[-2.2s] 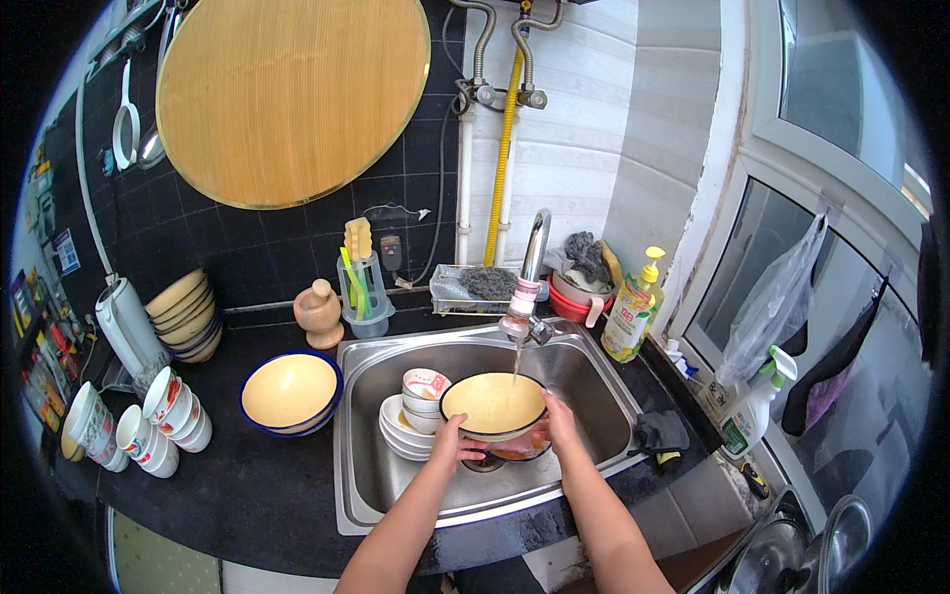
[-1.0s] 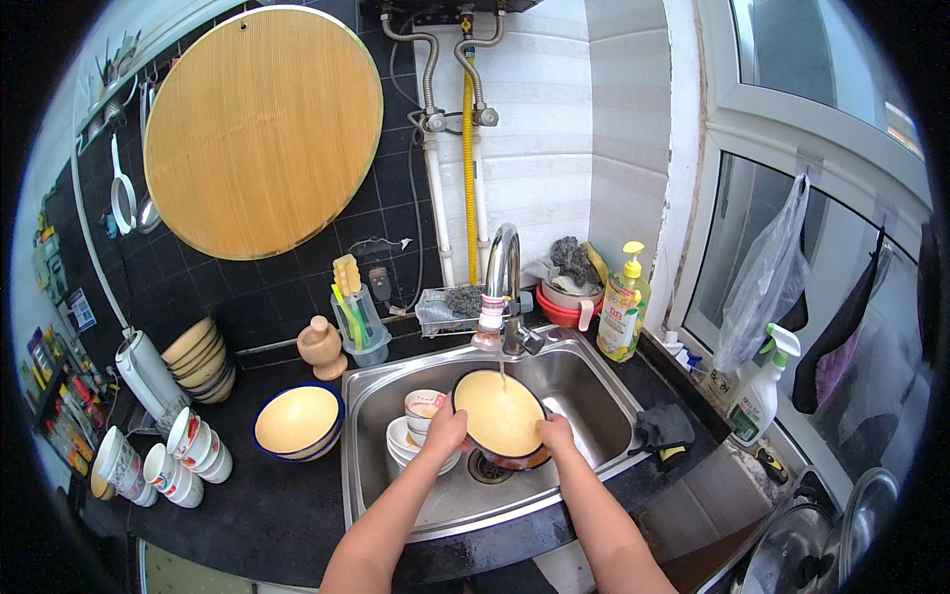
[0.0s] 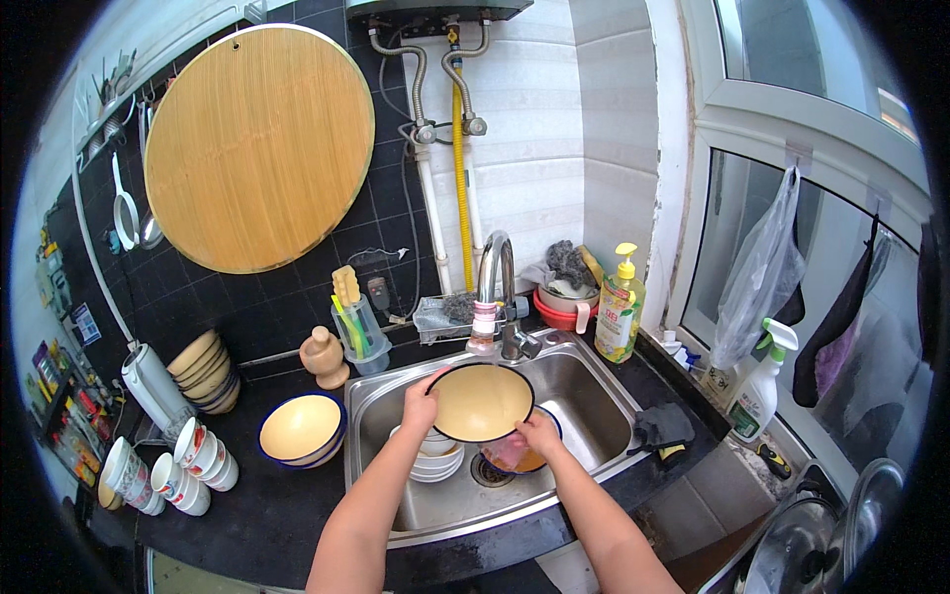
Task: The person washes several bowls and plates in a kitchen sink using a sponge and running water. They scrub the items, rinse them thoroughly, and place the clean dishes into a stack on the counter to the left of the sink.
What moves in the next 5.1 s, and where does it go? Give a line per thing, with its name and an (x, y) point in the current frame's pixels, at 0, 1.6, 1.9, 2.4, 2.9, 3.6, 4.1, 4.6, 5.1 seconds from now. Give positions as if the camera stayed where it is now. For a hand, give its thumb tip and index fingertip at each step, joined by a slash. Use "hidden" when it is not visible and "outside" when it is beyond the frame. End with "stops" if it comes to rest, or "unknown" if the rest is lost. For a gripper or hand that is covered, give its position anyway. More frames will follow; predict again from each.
cream bowl with dark rim: (481, 402) (418, 403) (362, 368) (288, 409) (301, 424) stops
cream bowl with blue rim: (530, 447) (497, 441) (472, 457) (494, 425) (491, 421) (485, 423) (476, 414) (440, 412) (436, 418)
pink sponge: (506, 450) (516, 458) (508, 433) hidden hidden hidden hidden (481, 402) (511, 390)
left hand: (438, 393)/(449, 371) (389, 408)/(389, 371) (318, 384)/(306, 346) (243, 418)/(234, 405) (256, 432)/(250, 434) (408, 424)/(411, 428) (460, 418)/(469, 418) (471, 423)/(482, 429) (469, 422)/(483, 431)
right hand: (516, 421)/(512, 420) (509, 460)/(508, 454) (505, 430)/(510, 428) (544, 396)/(541, 388) (551, 399)/(542, 394) (555, 391)/(536, 392) (547, 397)/(546, 400) (484, 433)/(485, 413) (516, 409)/(511, 390)

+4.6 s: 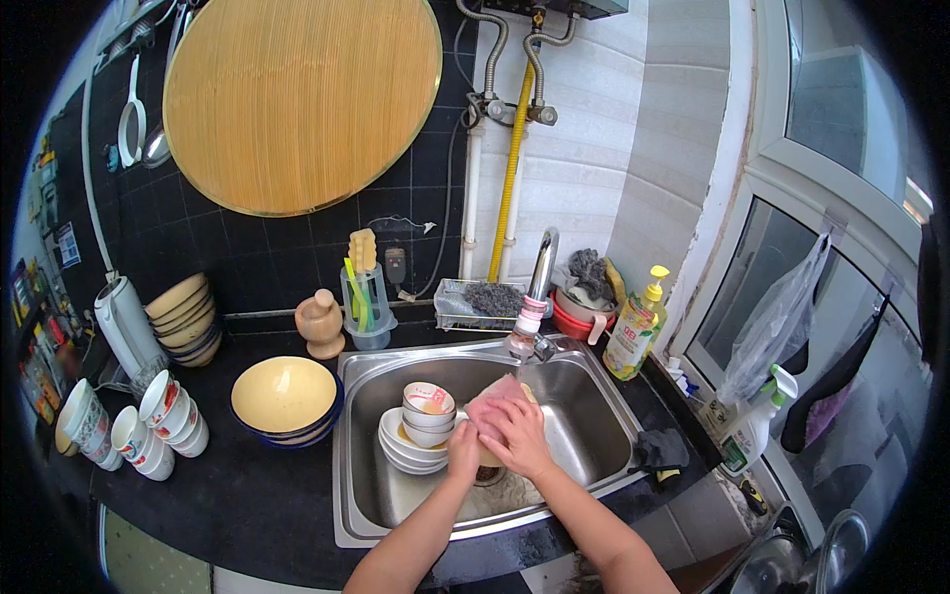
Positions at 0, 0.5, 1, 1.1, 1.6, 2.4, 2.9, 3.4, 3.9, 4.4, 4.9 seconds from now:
cream bowl with blue rim: (502, 417) (502, 424) (499, 408) (498, 406) (481, 396) (485, 399) (499, 407) (529, 413) (494, 406) (496, 400) (523, 403)
pink sponge: (497, 401) (526, 392) (541, 407) (543, 408) (503, 407) (535, 418) (537, 486) stops
left hand: (472, 419)/(482, 426) (471, 417)/(483, 429) (454, 413)/(466, 407) (457, 412)/(472, 403) (461, 411)/(475, 401) (449, 413)/(462, 402) (452, 416)/(464, 407) (480, 419)/(494, 418) (442, 419)/(459, 412) (449, 419)/(467, 410) (477, 415)/(489, 417)
right hand: (491, 432)/(495, 412) (523, 411)/(521, 391) (546, 394)/(543, 383) (541, 401)/(544, 391) (505, 424)/(508, 410) (537, 425)/(535, 423) (536, 432)/(538, 429) (567, 409)/(552, 399) (551, 395)/(537, 390) (549, 398)/(534, 393) (565, 403)/(556, 395)

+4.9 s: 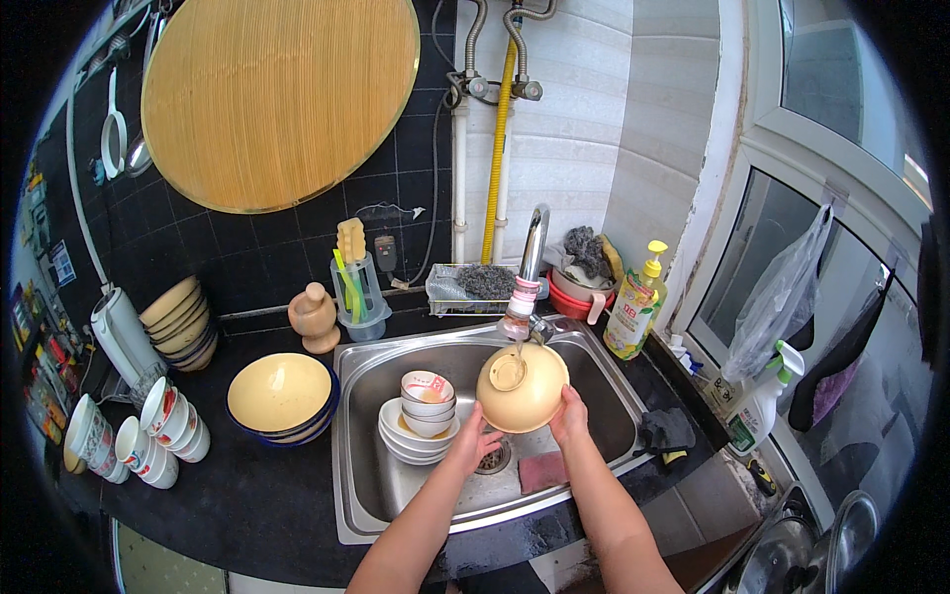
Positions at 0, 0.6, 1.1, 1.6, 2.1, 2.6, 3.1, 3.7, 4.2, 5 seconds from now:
cream bowl with blue rim: (522, 388) (502, 398) (525, 414) (505, 402) (516, 415) (493, 411) (475, 406) (429, 406) (324, 356) (277, 393)
left hand: (476, 402)/(489, 404) (487, 408)/(488, 414) (493, 437)/(498, 426) (473, 428)/(466, 405) (484, 425)/(497, 441) (485, 408)/(464, 405) (452, 422)/(443, 380) (397, 429)/(391, 386) (265, 374)/(254, 362) (232, 368)/(204, 356)
right hand: (566, 385)/(556, 378) (497, 437)/(491, 425) (499, 435)/(496, 405) (531, 403)/(557, 375) (560, 397)/(556, 391) (513, 435)/(514, 434) (502, 416)/(501, 418) (510, 404)/(508, 405) (510, 405)/(508, 404) (505, 411)/(503, 410)

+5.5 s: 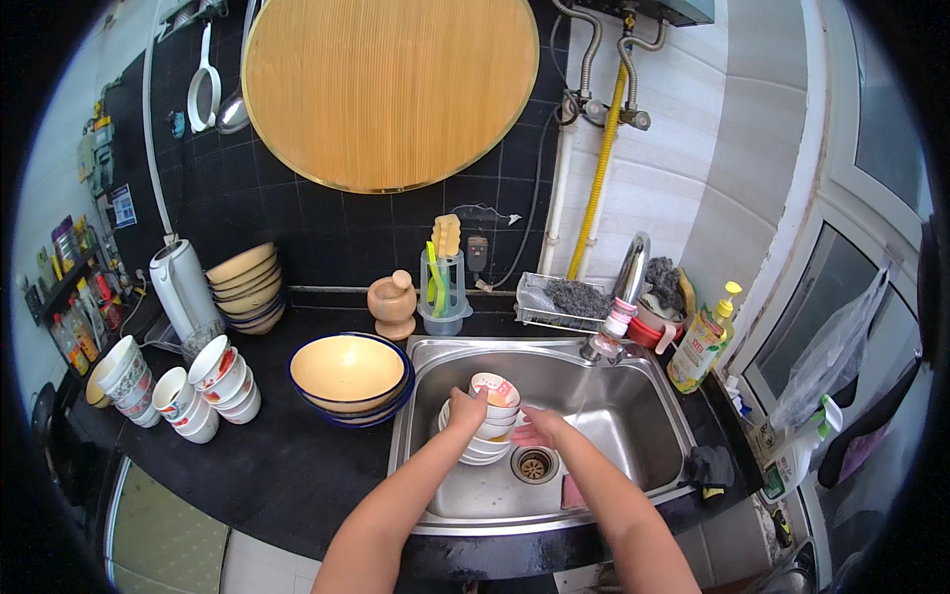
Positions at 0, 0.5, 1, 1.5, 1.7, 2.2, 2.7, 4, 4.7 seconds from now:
stack of small white bowls with red pattern: (494, 401) (491, 399) (565, 408) (590, 435) (591, 440) (590, 437) (597, 441) stops
shallow white bowl: (472, 428) (472, 428) (472, 428) (472, 428) (489, 421) (479, 421) (524, 400) (577, 399) (579, 407)
left hand: (486, 387)/(455, 387) (480, 400)/(467, 392) (553, 425)/(537, 406) (527, 433)/(521, 430) (469, 419)/(459, 408) (451, 427)/(446, 426) (484, 406)/(476, 404) (556, 411)/(556, 411) (555, 411)/(560, 409)
right hand: (519, 406)/(523, 419) (503, 406)/(501, 410) (566, 427)/(573, 414) (593, 448)/(600, 441) (596, 449)/(607, 444) (589, 432)/(612, 417) (581, 409)/(595, 399) (583, 389)/(608, 369) (593, 368)/(595, 367)

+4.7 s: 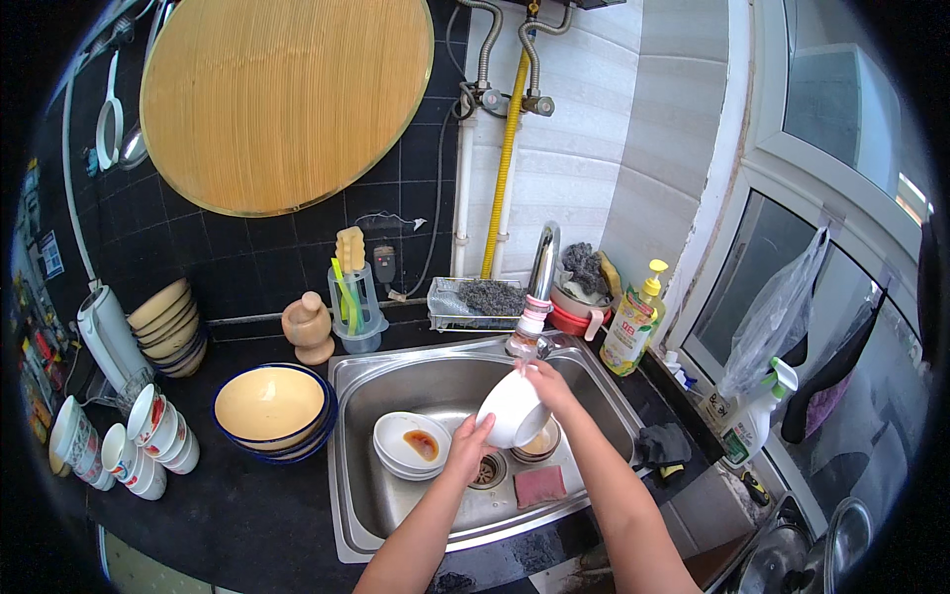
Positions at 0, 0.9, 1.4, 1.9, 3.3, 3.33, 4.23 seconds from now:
shallow white bowl: (514, 408) (493, 402) (506, 407) (490, 400) (503, 398) (505, 398) (510, 384)
left hand: (490, 415)/(496, 412) (451, 409)/(476, 407) (505, 427)/(474, 414) (508, 428)/(467, 411) (472, 411)/(489, 410) (476, 413)/(492, 412) (482, 388)/(490, 382)
right hand: (523, 366)/(526, 363) (542, 390)/(524, 386) (551, 385)/(536, 385) (505, 374)/(519, 361) (546, 394)/(529, 388) stops

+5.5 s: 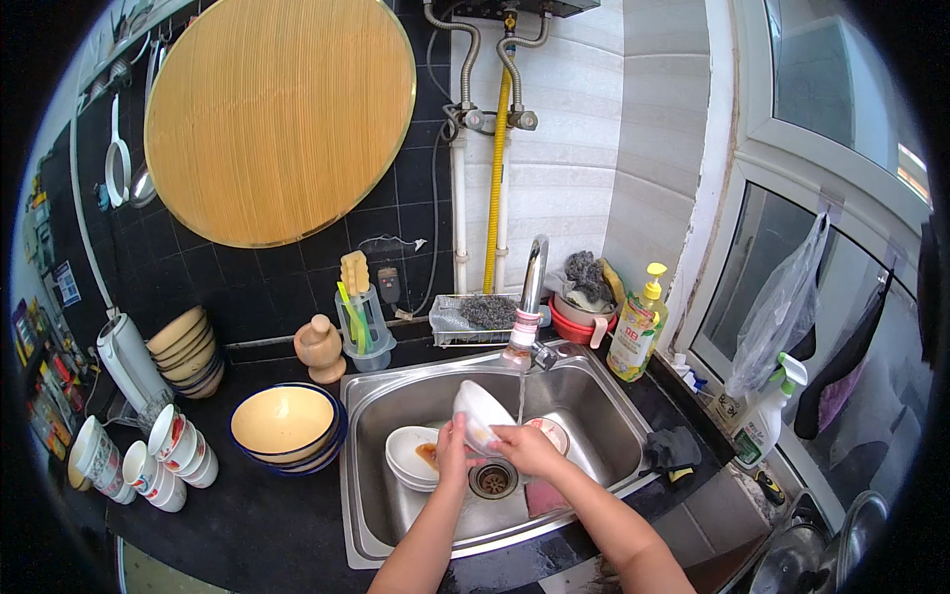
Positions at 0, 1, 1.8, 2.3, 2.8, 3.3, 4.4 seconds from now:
shallow white bowl: (484, 417) (504, 424) (501, 424) (493, 421) (507, 431) (501, 425) (498, 432)
left hand: (461, 418)/(463, 420) (476, 437)/(477, 428) (470, 437)/(470, 427) (465, 436)/(463, 425) (476, 440)/(469, 420) (486, 448)/(473, 425) (474, 443)/(475, 437)
right hand: (493, 444)/(487, 434) (480, 457)/(472, 439) (495, 460)/(475, 446) (487, 467)/(489, 442) (533, 428)/(536, 419) (521, 448)/(527, 445) (537, 423)/(535, 432)

